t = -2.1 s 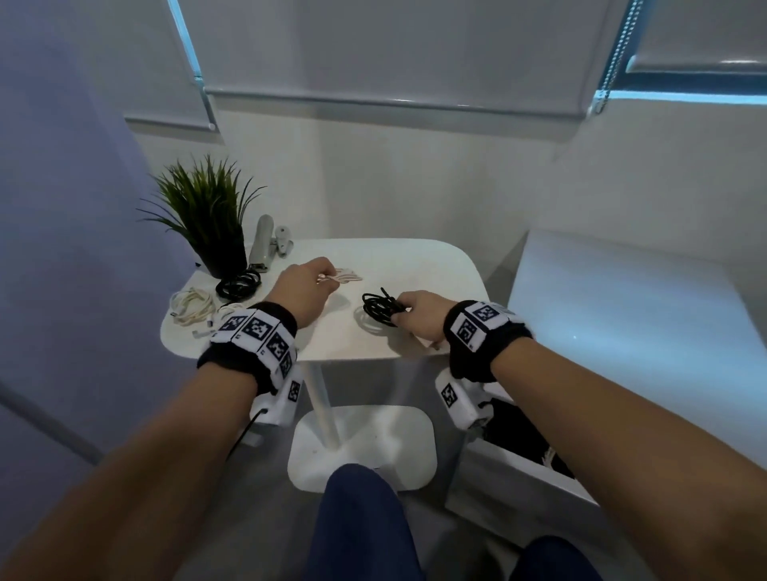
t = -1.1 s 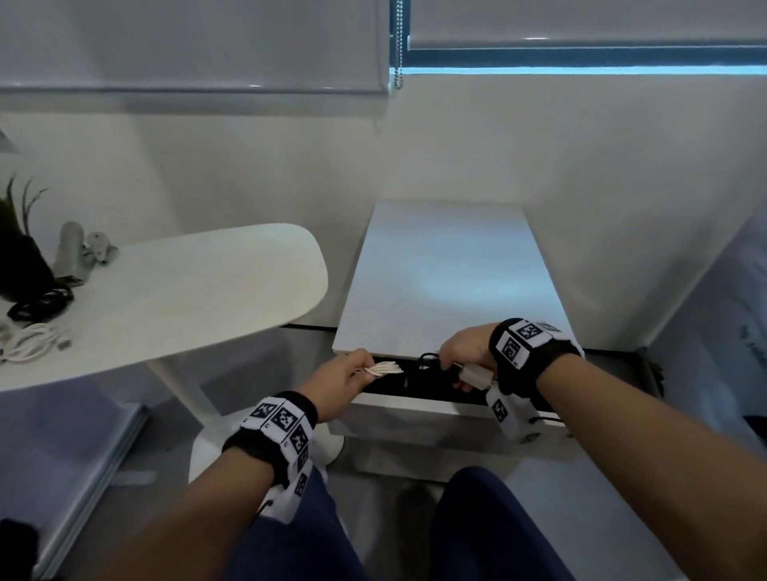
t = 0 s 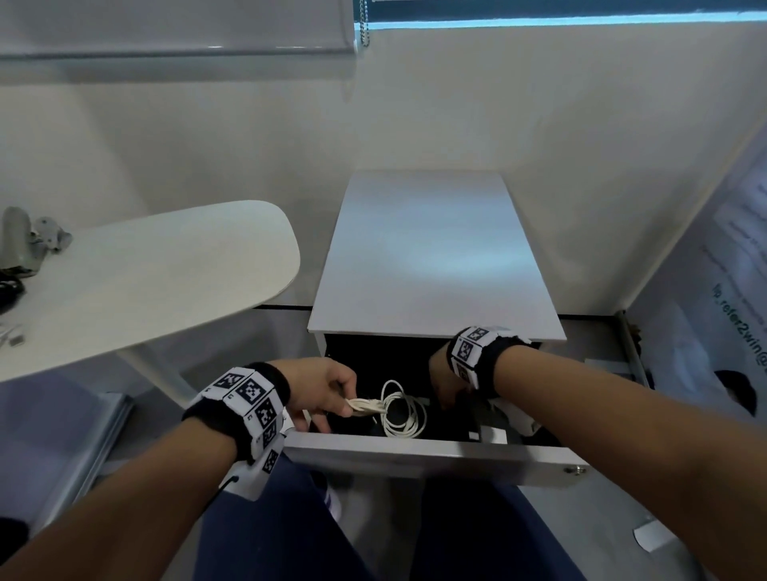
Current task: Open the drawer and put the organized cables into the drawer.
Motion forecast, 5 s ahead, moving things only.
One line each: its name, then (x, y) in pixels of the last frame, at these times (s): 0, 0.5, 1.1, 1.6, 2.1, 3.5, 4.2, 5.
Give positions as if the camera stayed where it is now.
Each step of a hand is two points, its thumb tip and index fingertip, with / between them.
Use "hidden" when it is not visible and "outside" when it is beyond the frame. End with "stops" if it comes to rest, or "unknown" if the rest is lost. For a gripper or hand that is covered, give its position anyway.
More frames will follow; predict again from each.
white cabinet drawer: (434, 456) (428, 448) (437, 468) (430, 438) stops
small coiled white cable: (366, 406) (386, 399) (368, 375) (362, 382) (366, 376) stops
coiled black cable: (7, 291) (7, 291) (7, 291) (7, 291) (7, 291) outside (109, 302) (386, 318)
coiled white USB cable: outside outside outside outside outside outside (47, 319) (342, 349)
left hand: (350, 412)/(350, 406) (365, 404)/(374, 390) (340, 445)/(342, 441) (339, 448)/(341, 442) (316, 417)/(302, 422) outside (9, 317)/(8, 306) (334, 335)/(325, 334)
right hand: (445, 411)/(460, 402) (399, 396)/(395, 398) (373, 383)/(388, 378) (384, 375)/(395, 383) (327, 321)/(339, 330) (17, 317)/(0, 291) (140, 312)/(119, 298) (387, 301)/(385, 310)

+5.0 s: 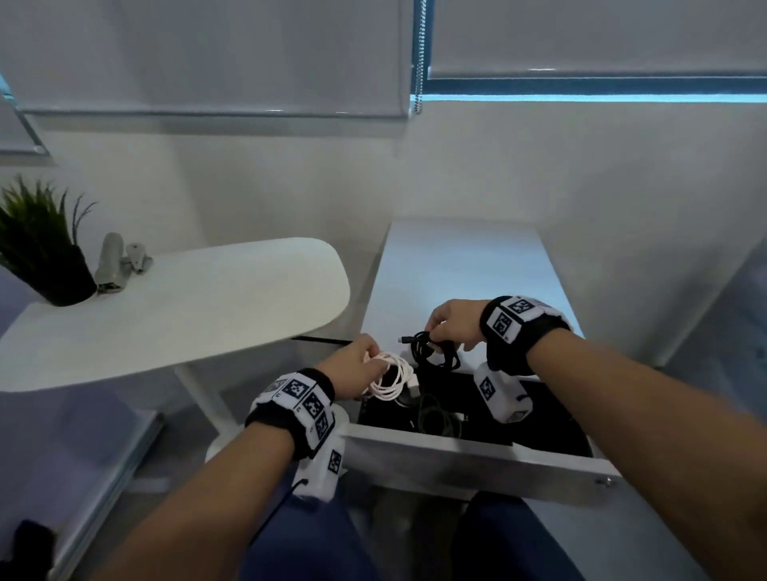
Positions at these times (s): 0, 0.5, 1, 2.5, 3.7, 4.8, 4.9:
coiled white USB cable: (391, 376) (398, 425) (402, 440) (402, 401) (448, 413) hidden hidden
left hand: (384, 363)/(376, 362) (395, 408)/(389, 405) (404, 426)/(399, 419) (391, 391)/(396, 385) (408, 484)/(406, 475) (372, 472)/(360, 459) (373, 471)/(361, 458)
right hand: (435, 335)/(431, 343) (502, 405)/(505, 399) (502, 438)/(517, 438) (408, 407)/(399, 397) (474, 414)/(479, 415) unknown

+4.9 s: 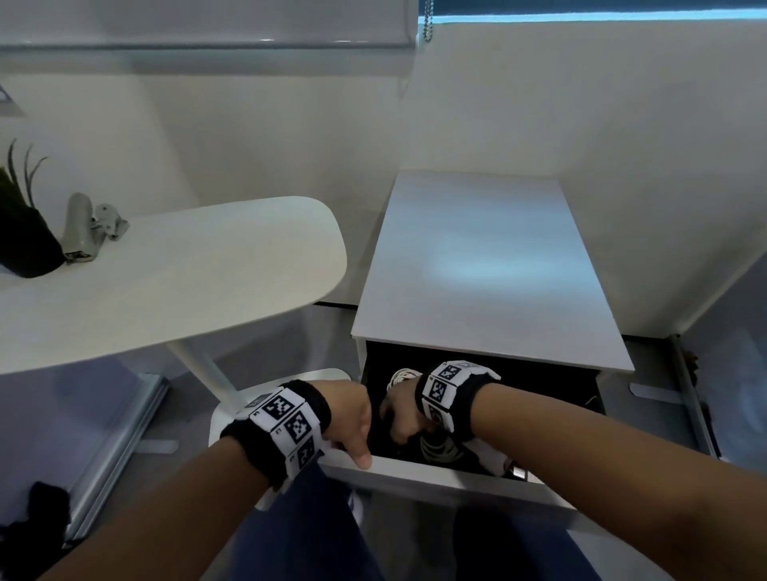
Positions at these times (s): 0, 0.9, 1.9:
white cabinet drawer: (465, 486) (488, 462) (472, 377)
left hand: (370, 462)/(358, 448) (371, 429)/(369, 415) (388, 344)/(392, 323)
right hand: (399, 437)/(394, 431) (540, 387)/(563, 388) (514, 367)/(504, 331)

